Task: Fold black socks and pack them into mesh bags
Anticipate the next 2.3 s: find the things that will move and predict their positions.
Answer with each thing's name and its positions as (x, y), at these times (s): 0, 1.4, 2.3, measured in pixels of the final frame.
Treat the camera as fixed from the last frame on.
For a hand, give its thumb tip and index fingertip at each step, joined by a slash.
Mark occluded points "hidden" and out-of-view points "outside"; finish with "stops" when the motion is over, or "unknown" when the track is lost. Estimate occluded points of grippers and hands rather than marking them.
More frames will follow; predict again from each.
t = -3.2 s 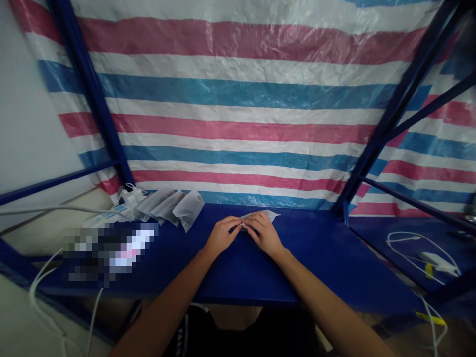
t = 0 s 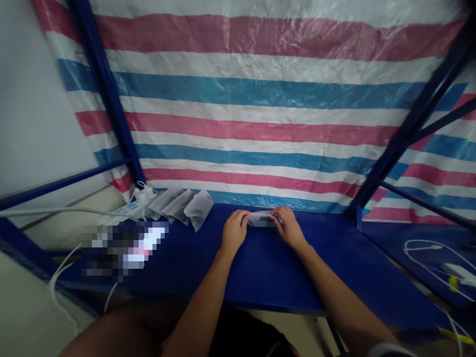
translucent white mesh bag: (260, 218) (263, 221) (240, 224)
left hand: (247, 216)/(251, 215) (249, 216)/(250, 226) (249, 236)/(252, 226)
right hand: (273, 218)/(270, 217) (261, 226)/(257, 220) (270, 231)/(258, 214)

